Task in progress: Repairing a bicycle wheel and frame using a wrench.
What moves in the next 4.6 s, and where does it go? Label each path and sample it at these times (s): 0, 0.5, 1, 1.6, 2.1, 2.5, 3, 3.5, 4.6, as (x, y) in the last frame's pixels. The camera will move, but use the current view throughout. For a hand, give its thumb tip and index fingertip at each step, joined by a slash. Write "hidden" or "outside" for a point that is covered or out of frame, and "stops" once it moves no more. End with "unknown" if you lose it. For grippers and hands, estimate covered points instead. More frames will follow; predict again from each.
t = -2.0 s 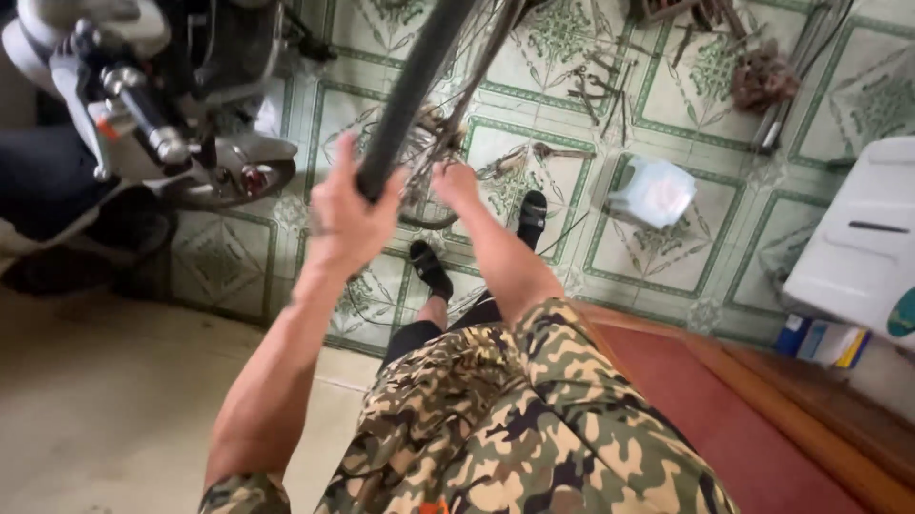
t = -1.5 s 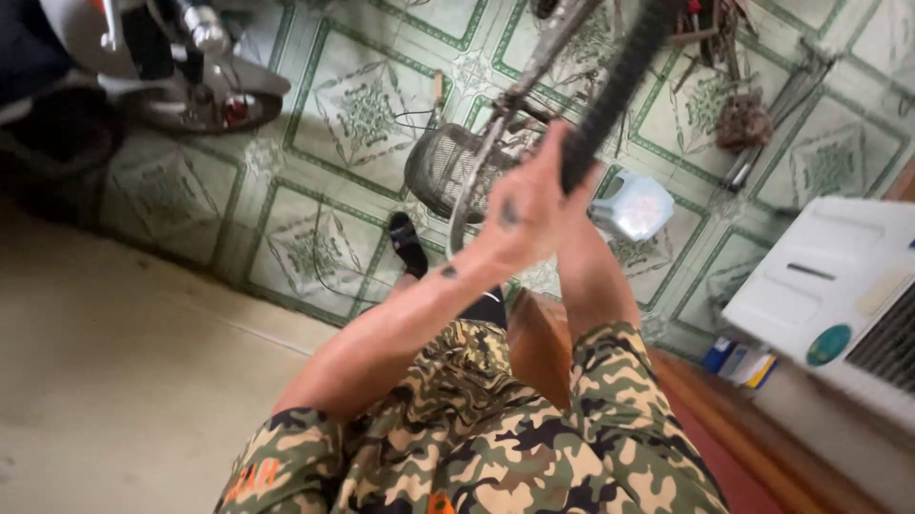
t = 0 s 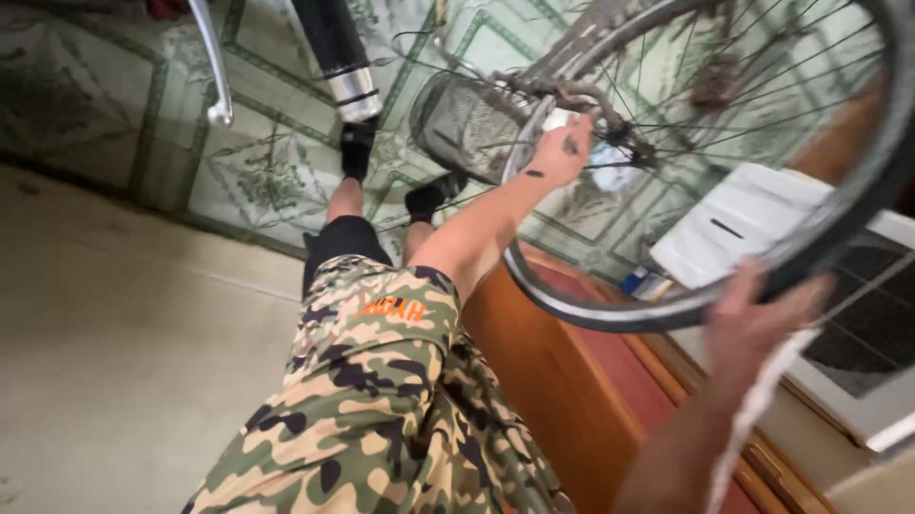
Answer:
bicycle front wheel with black tire: (629, 143) (636, 142) (622, 206) (667, 172) (668, 160) (668, 150) (640, 166) (645, 158) (661, 163)
left hand: (582, 140)/(586, 126) (562, 130)/(568, 127) (528, 134)/(524, 133) (544, 117)/(538, 116) (522, 114)/(520, 109) (537, 105)/(534, 105) (511, 101)/(515, 84) (531, 81)/(525, 87) (540, 117)/(536, 117)
right hand: (755, 265)/(828, 274) (705, 280)/(765, 280) (755, 283)/(769, 286) (676, 283)/(731, 290) unknown

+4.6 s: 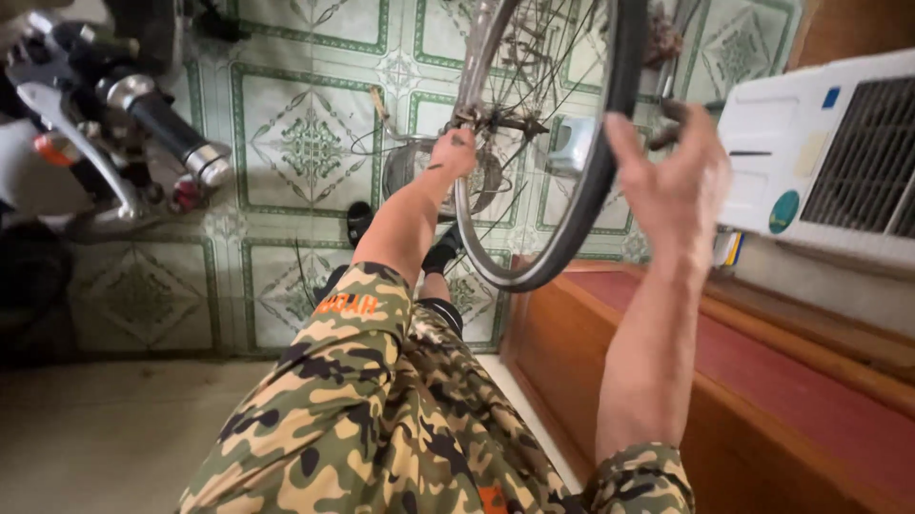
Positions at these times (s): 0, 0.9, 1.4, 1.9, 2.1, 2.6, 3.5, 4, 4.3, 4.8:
bicycle front wheel with black tire: (522, 124) (533, 142) (534, 137) (559, 155) (559, 155) (559, 155) (560, 158) (562, 155) (571, 155) (568, 160)
dark metal wrench: (666, 128) (644, 176) (634, 200) (669, 242) (709, 240) (857, 259) (572, 182) (557, 172) (549, 172) (558, 166)
left hand: (468, 146)/(468, 148) (482, 156)/(479, 155) (459, 134)/(465, 132) (467, 150)/(453, 128) (504, 110)/(474, 73) (746, 240)/(743, 209) (628, 127)/(628, 71) (637, 131)/(624, 77) (645, 134)/(639, 99) (644, 133)/(635, 102)
right hand: (620, 134)/(669, 116) (540, 311)/(543, 317) (598, 181)/(625, 179) (681, 212)/(671, 197) (799, 218)/(751, 214) outside (574, 201)/(572, 196) (555, 184)/(557, 176) (544, 187)/(549, 183) (555, 171)/(559, 173)

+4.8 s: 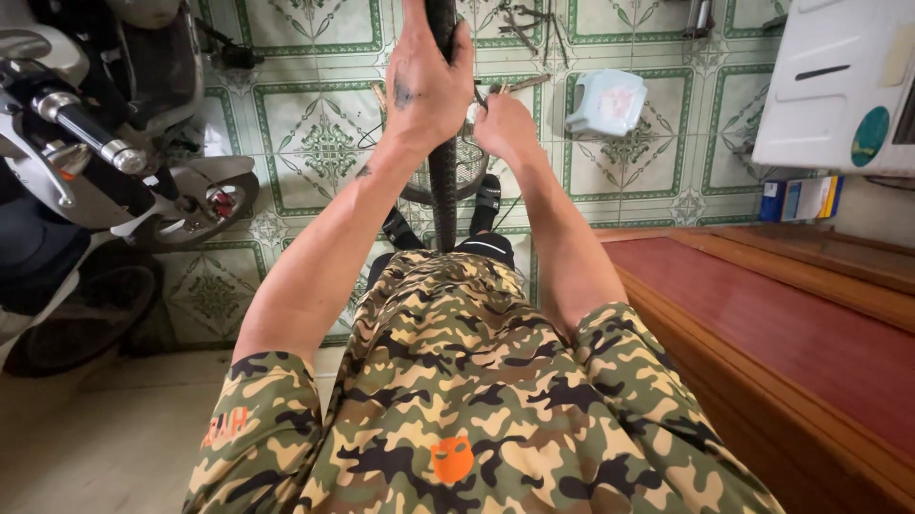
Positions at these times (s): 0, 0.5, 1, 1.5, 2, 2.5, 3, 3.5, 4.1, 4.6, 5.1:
bicycle front wheel with black tire: (443, 86) (443, 98) (443, 90) (436, 79) (440, 71) (434, 62) (442, 75) (442, 71) (404, 90) (415, 80) (420, 75)
dark metal wrench: (483, 104) (478, 105) (472, 106) (467, 107) (468, 112) (471, 61) (480, 75) (524, 88) (317, 7) (397, 111) (395, 100)
left hand: (462, 28)/outside (462, 41)/outside (463, 41)/outside (458, 46)/outside (453, 43)/outside (446, 41)/outside (451, 45)/(398, 0) (463, 47)/outside (333, 13)/outside (394, 113)/(399, 114) (390, 103)/(396, 111)
right hand: (478, 110)/(488, 112) (466, 109)/(484, 117) (456, 114)/(470, 107) (468, 124)/(479, 113) (468, 114)/(470, 104) (480, 50)/(476, 50) (497, 69)/(496, 61) (532, 94)/(532, 84) (382, 89)/(395, 10) (405, 101)/(434, 61) (399, 102)/(428, 59)

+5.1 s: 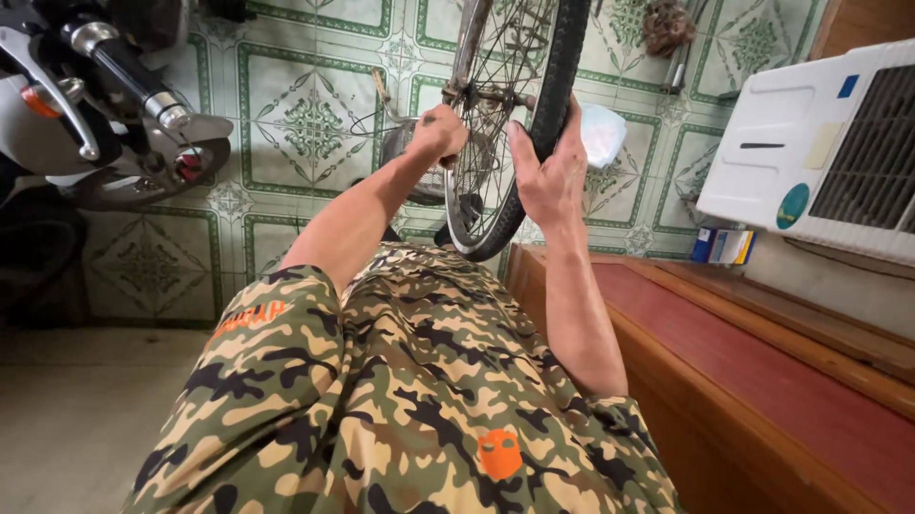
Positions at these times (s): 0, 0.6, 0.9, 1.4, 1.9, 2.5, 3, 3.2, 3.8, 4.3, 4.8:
bicycle front wheel with black tire: (506, 97) (508, 100) (505, 105) (497, 103) (483, 82) (500, 92) (532, 101) (547, 99) (519, 38) (489, 59) (483, 80)
dark metal wrench: (449, 109) (450, 108) (451, 110) (454, 113) (441, 104) (443, 114) (442, 104) (449, 91) (436, 65) (436, 118) (428, 114)
left hand: (446, 111)/(445, 119) (454, 105)/(452, 119) (458, 109)/(454, 122) (463, 114)/(461, 128) (458, 120)/(449, 121) (450, 118)/(453, 142) (434, 141)/(430, 143) (454, 93)/(452, 77) (457, 25)/(456, 16) (430, 106)/(426, 107) (435, 136)/(438, 106)
right hand: (516, 127)/(548, 92) (511, 128)/(540, 96) (511, 133)/(539, 101) (509, 138)/(529, 113) (506, 139)/(526, 112) (510, 135)/(528, 109) (510, 142)/(544, 104) (515, 149)/(551, 107) (499, 144)/(529, 113) (501, 128)/(522, 91) (494, 153)/(542, 87)

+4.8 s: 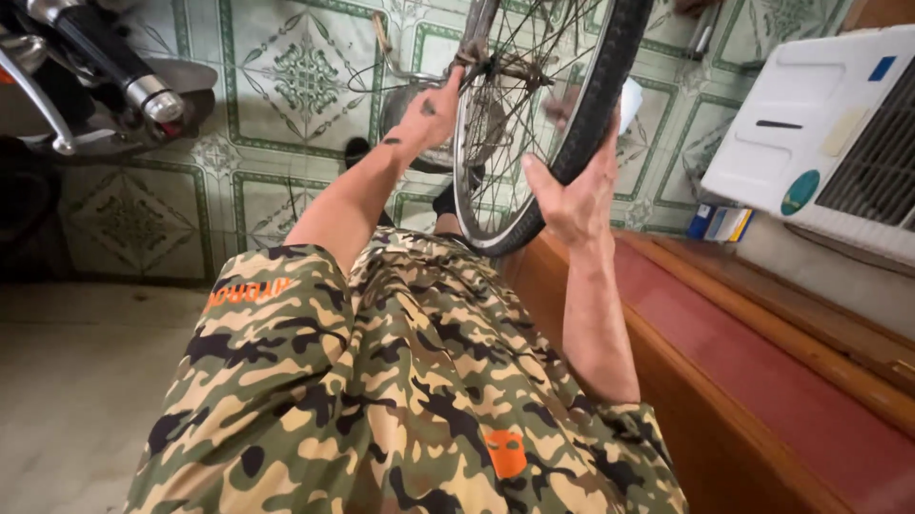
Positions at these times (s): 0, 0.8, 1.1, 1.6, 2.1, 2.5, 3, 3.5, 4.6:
bicycle front wheel with black tire: (526, 74) (530, 75) (535, 75) (537, 83) (549, 93) (555, 96) (558, 90) (553, 118) (523, 74)
dark metal wrench: (443, 83) (447, 82) (450, 81) (454, 96) (455, 101) (451, 87) (461, 36) (474, 29) (466, 25)
left hand: (450, 109)/(454, 74) (449, 110)/(453, 64) (456, 99)/(458, 83) (469, 110)/(462, 121) (481, 120)/(472, 119) (462, 111)/(452, 97) (467, 27)/outside (497, 24)/(493, 22) outside
right hand: (530, 159)/(594, 89) (531, 163)/(596, 87) (528, 162)/(592, 86) (525, 164)/(584, 89) (525, 156)/(598, 76) (532, 154)/(614, 66) (535, 146)/(616, 61) (538, 160)/(601, 80) (527, 147)/(575, 84)

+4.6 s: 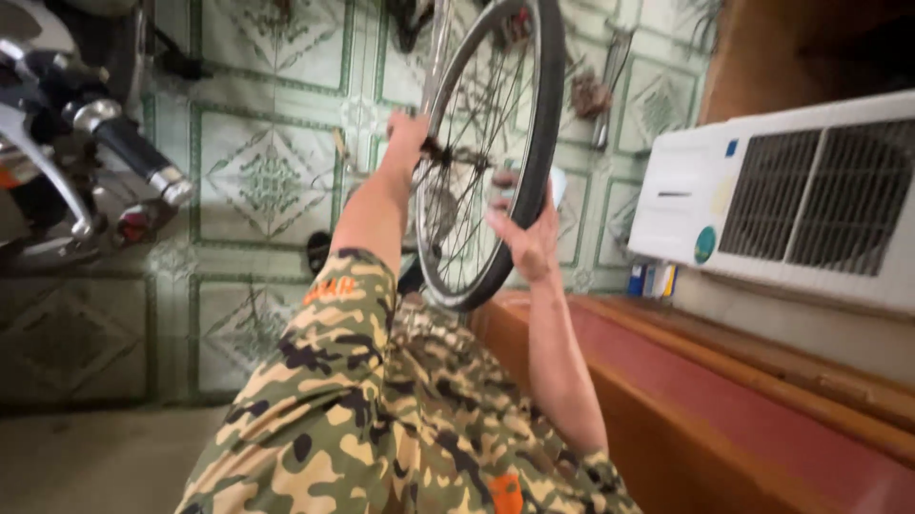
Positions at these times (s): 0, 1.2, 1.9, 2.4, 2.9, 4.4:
bicycle front wheel with black tire: (480, 160) (506, 188) (505, 173) (499, 175) (501, 173) (507, 174)
dark metal wrench: (419, 133) (431, 185) (417, 145) (413, 181) (434, 186) (425, 192)
left hand: (428, 111)/(404, 108) (431, 195)/(435, 169) (416, 119)/(396, 104) (416, 178)/(412, 183) (438, 210)/(439, 190) (436, 191)/(421, 215)
right hand: (491, 213)/(520, 164) (508, 229)/(531, 182) (509, 234)/(535, 184) (507, 235)/(533, 184) (506, 232)/(531, 183) (499, 254)/(517, 207)

